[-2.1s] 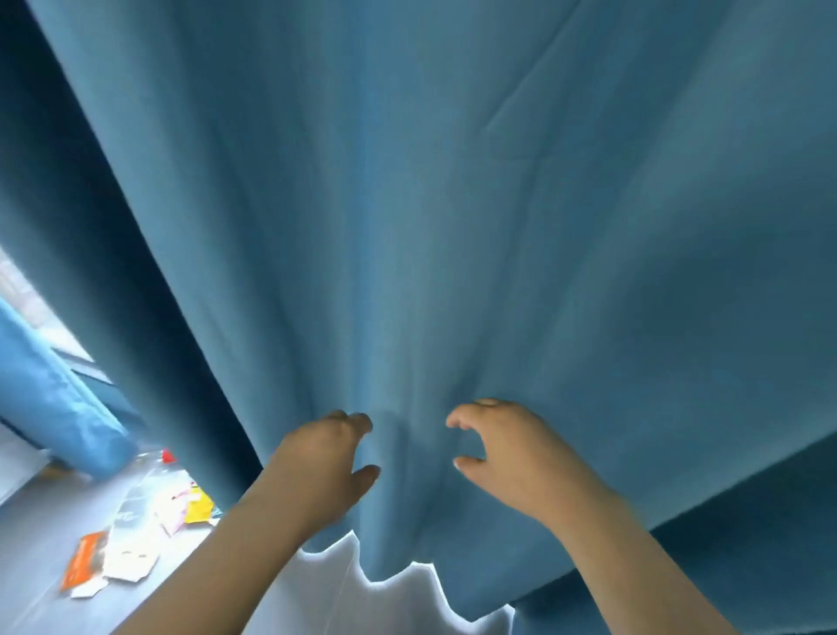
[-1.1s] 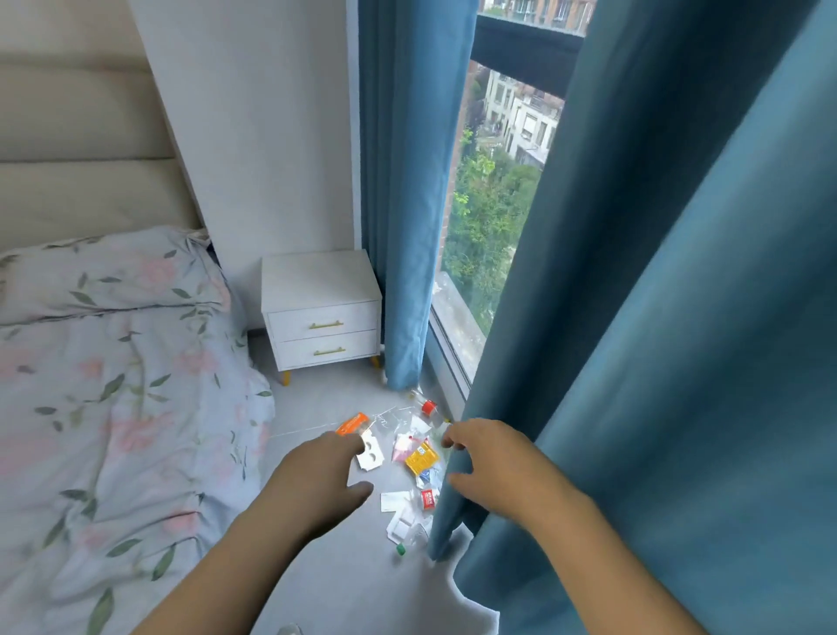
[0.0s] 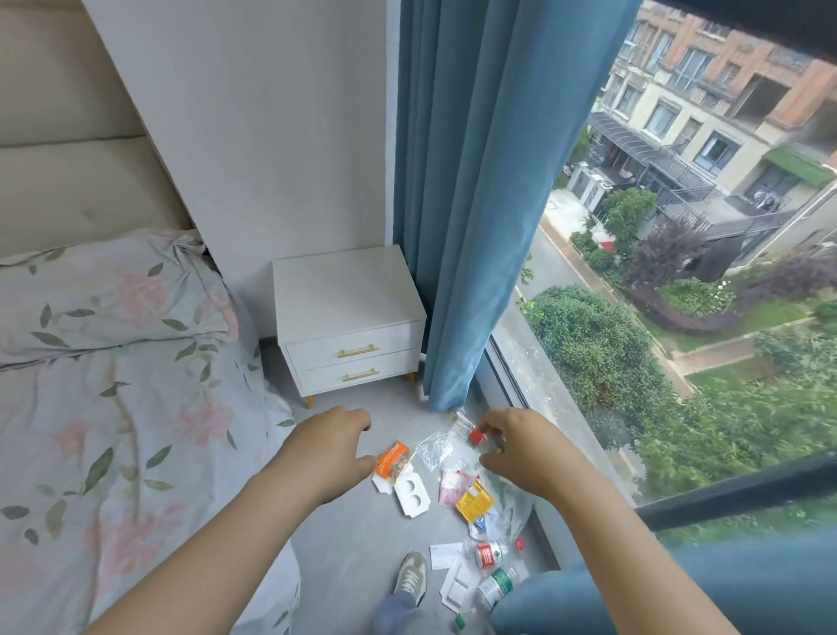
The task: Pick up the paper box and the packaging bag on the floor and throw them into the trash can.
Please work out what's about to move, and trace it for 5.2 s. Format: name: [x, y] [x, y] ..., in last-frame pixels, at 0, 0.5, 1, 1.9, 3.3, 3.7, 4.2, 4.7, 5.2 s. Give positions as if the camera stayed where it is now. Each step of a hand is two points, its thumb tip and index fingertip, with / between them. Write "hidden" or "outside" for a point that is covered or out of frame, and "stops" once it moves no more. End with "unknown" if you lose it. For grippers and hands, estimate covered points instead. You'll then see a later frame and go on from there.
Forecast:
white paper box with orange packet: [407, 486] [407, 486] [407, 486] [407, 486] [394, 469] [397, 471] [396, 471] [406, 464] [426, 458]
bunch of yellow, pink and white packaging bags: [471, 498] [471, 498] [471, 498] [471, 498] [471, 498] [471, 498] [471, 498] [464, 501] [454, 503]
left hand: [380, 447]/[374, 417] [406, 378]/[405, 369] [403, 417]/[403, 411] [403, 477]/[407, 467] [394, 475]/[389, 466] [402, 477]/[396, 440] [401, 479]/[392, 453] [411, 471]/[409, 458] [430, 463]/[429, 446]
right hand: [484, 452]/[474, 428] [480, 391]/[477, 379] [448, 428]/[446, 416] [437, 475]/[435, 466] [443, 482]/[445, 464] [449, 489]/[453, 458] [449, 493]/[454, 462] [458, 501]/[472, 462] [449, 503]/[461, 468]

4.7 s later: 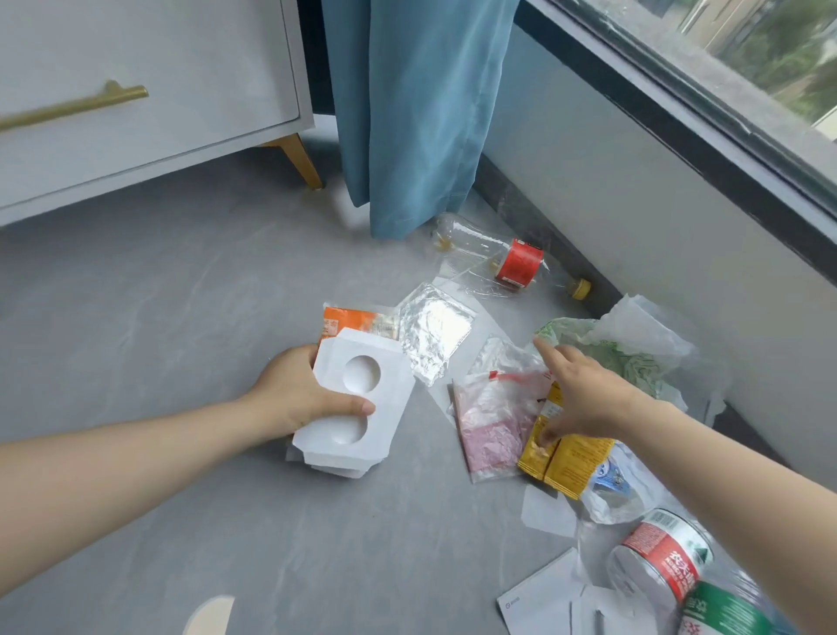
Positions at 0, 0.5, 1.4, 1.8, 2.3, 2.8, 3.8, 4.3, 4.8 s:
white paper box with orange packet: [354, 395] [409, 360] [380, 384] [377, 391] [377, 393] [371, 395] [391, 379] [398, 262] outside
bunch of yellow, pink and white packaging bags: [549, 439] [522, 454] [511, 453] [560, 402] [569, 411] [542, 439] [566, 388] [629, 266] outside
left hand: [376, 412]/[359, 375] [428, 367]/[407, 326] [401, 395]/[370, 343] [397, 404]/[369, 353] [392, 404]/[365, 352] [386, 404]/[362, 351] [408, 391]/[384, 346] [432, 270]/[394, 202] outside
right hand: [534, 443]/[534, 331] [506, 455]/[511, 354] [503, 430]/[510, 382] [556, 388]/[584, 348] [568, 393]/[602, 294] [526, 429]/[545, 355] [569, 368]/[574, 353] [655, 237]/[670, 212] outside

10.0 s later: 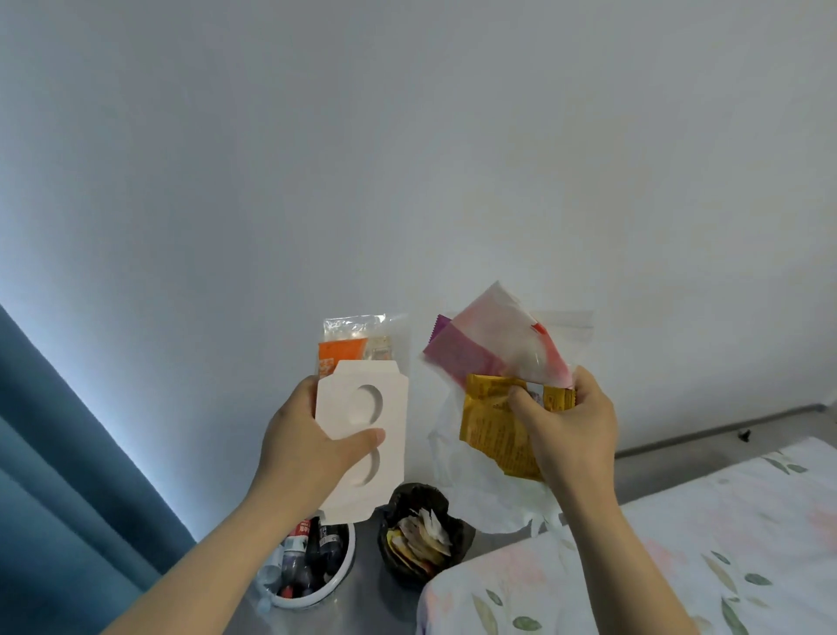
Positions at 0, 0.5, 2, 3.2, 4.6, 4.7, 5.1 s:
white paper box with orange packet: [362, 424] [351, 390] [377, 496] [382, 516] [404, 513] [408, 509] [408, 506]
bunch of yellow, pink and white packaging bags: [504, 406] [435, 398] [421, 513] [409, 539] [416, 545] stops
left hand: [381, 423]/[345, 379] [362, 388]/[347, 362] [384, 497]/[374, 481] [387, 511]/[378, 498] [404, 513]/[404, 507] [403, 511]/[402, 508] [400, 496]/[402, 492]
right hand: [518, 387]/[529, 383] [451, 389]/[458, 387] [429, 500]/[433, 506] [405, 551]/[412, 535] [418, 537]/[423, 526] [419, 532]/[424, 521] [424, 504]/[429, 497]

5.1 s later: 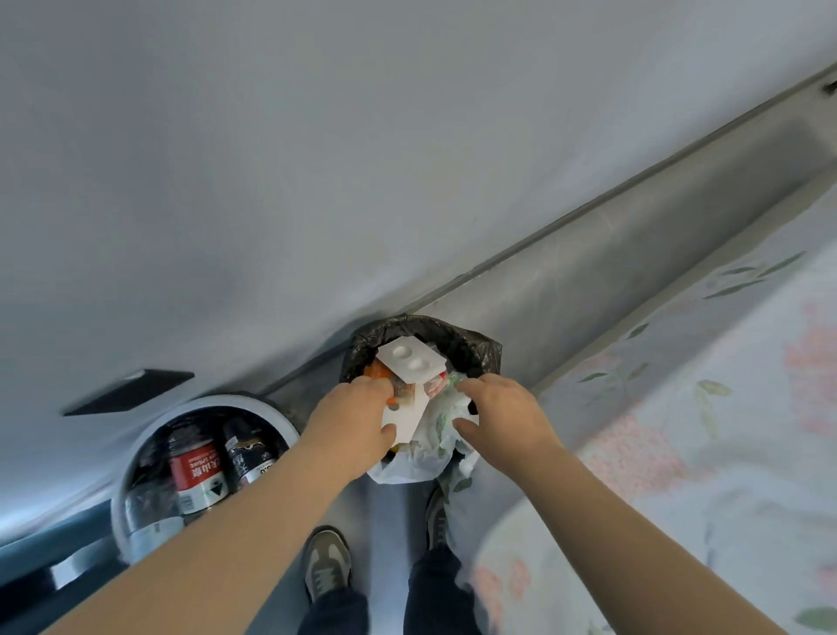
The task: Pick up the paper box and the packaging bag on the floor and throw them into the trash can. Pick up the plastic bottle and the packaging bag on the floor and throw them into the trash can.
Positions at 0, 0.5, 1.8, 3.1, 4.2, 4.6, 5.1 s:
left hand: [396, 415]/[397, 396] [402, 605]/[434, 378] unknown
right hand: [454, 411]/[456, 382] [772, 523]/[718, 343] unknown

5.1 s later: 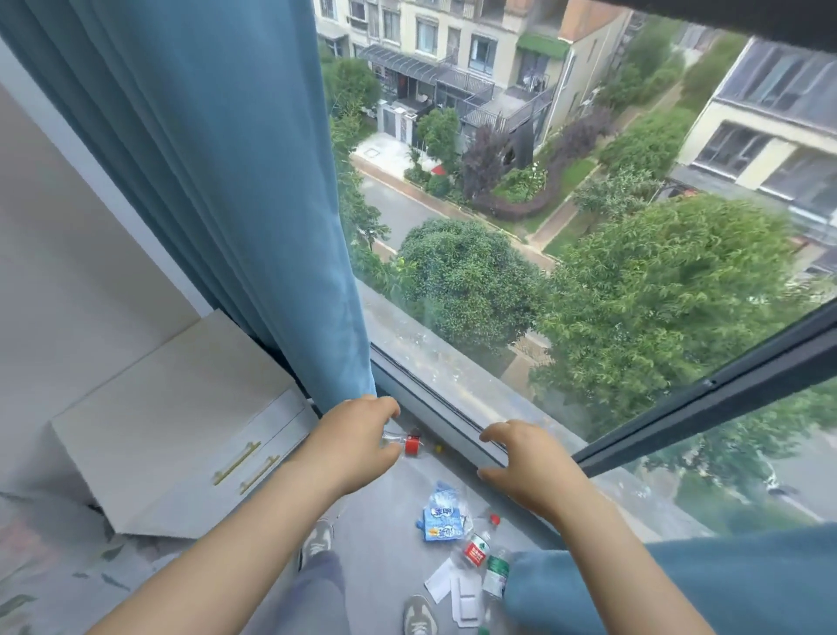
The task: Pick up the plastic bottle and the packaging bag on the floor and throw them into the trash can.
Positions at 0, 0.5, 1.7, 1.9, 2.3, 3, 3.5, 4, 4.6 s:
clear bottle with red label and yellow cap: [409, 445] [409, 445] [409, 445] [409, 445] [411, 439] [403, 441] [373, 423] [376, 428] [402, 442]
clear plastic wrapper: hidden hidden [397, 459] [397, 459] [397, 459] [397, 459] [397, 459] [393, 468] [416, 472]
left hand: [396, 433]/[397, 409] [382, 401]/[387, 389] [407, 441]/[405, 433] [402, 443]/[401, 433] [399, 448]/[402, 434] [393, 450]/[391, 438] [368, 439]/[362, 425] [369, 441]/[368, 425] [393, 456]/[392, 440]
right hand: [480, 463]/[476, 430] [451, 443]/[457, 424] [436, 465]/[436, 456] [439, 469]/[441, 460] [432, 472]/[434, 461] [433, 465]/[436, 455] [401, 465]/[399, 448] [404, 472]/[409, 446] [432, 473]/[435, 464]

